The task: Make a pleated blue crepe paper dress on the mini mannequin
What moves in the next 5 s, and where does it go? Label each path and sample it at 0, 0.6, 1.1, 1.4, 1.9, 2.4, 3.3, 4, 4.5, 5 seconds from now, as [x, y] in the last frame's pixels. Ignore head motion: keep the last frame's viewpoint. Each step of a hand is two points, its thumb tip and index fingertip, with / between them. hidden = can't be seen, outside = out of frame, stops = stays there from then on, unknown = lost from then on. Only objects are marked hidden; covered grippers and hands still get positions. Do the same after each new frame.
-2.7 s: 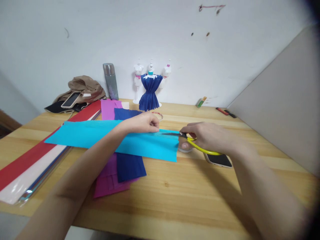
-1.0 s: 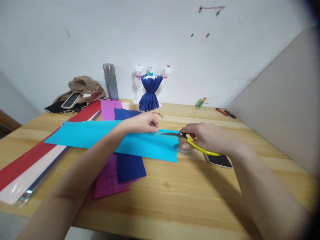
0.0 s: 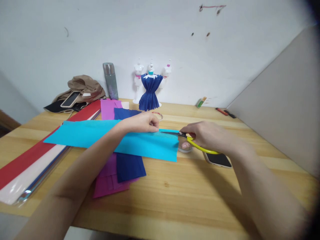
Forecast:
left hand: [155, 130]/[154, 133] [154, 130]/[154, 133] [155, 130]/[154, 133] [155, 130]/[154, 133] [153, 131]/[154, 133] [151, 131]/[152, 132] [151, 130]/[151, 131] [151, 130]/[151, 132] [151, 130]/[151, 132] [148, 129]/[148, 131]

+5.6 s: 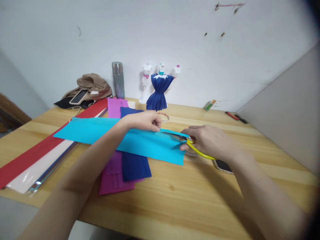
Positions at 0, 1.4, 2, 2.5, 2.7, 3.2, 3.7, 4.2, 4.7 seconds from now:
right hand: [180, 142]/[185, 140] [179, 143]/[184, 143] [180, 142]/[185, 143] [180, 142]/[186, 144] [179, 142]/[185, 143] [178, 142]/[186, 145] [179, 143]/[186, 144] [177, 146]/[187, 144] [185, 146]/[194, 145]

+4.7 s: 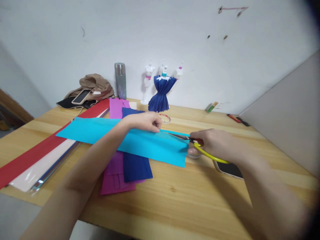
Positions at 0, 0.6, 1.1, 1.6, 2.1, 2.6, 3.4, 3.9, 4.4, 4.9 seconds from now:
yellow-handled scissors: [197, 145] [207, 145] [190, 141] [191, 141] [189, 142] [185, 141] [183, 141] stops
left hand: [156, 131]/[156, 132] [156, 130]/[157, 132] [156, 130]/[157, 132] [156, 130]/[156, 132] [157, 131]/[157, 133] [151, 132]/[151, 131] stops
right hand: [187, 148]/[195, 147] [191, 149]/[204, 150] [180, 146]/[185, 143] [183, 145]/[187, 143] [181, 146]/[185, 144] [176, 145]/[182, 142] [174, 145]/[176, 140] [174, 142]/[177, 140] [172, 143]/[172, 136] [172, 143]/[173, 138]

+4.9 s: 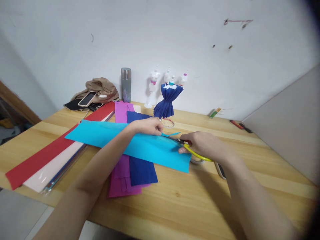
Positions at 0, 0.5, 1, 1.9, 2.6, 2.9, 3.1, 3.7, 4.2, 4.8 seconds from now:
yellow-handled scissors: [186, 146] [187, 146] [187, 145] [186, 145] [186, 145] [185, 145] [190, 150] [200, 145] [199, 146] [196, 149]
left hand: [158, 134]/[157, 136] [158, 135]/[157, 136] [157, 134]/[158, 137] [156, 134]/[157, 136] [156, 136]/[158, 136] [156, 135]/[156, 136] [154, 138]/[154, 139] [150, 150]/[151, 152] [154, 140]/[154, 142] [155, 135]/[156, 137]
right hand: [177, 149]/[178, 143] [178, 147]/[179, 144] [177, 148]/[180, 145] [178, 148]/[180, 144] [177, 149]/[179, 144] [176, 149]/[179, 144] [183, 152]/[185, 151] [191, 146]/[196, 147] [189, 148]/[197, 149] [196, 148]/[191, 149]

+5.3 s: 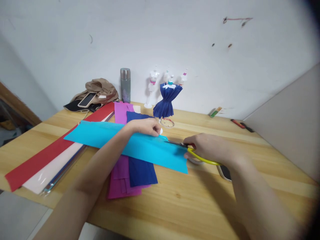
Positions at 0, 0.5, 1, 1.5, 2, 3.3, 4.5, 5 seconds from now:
yellow-handled scissors: [190, 149] [185, 148] [184, 148] [184, 147] [182, 147] [183, 146] [182, 133] [177, 134]
right hand: [188, 150]/[185, 150] [179, 150]/[179, 147] [178, 151]/[176, 147] [175, 150]/[177, 147] [174, 150]/[178, 147] [175, 149]/[181, 150] [183, 137]/[179, 133] [169, 134]/[176, 128]

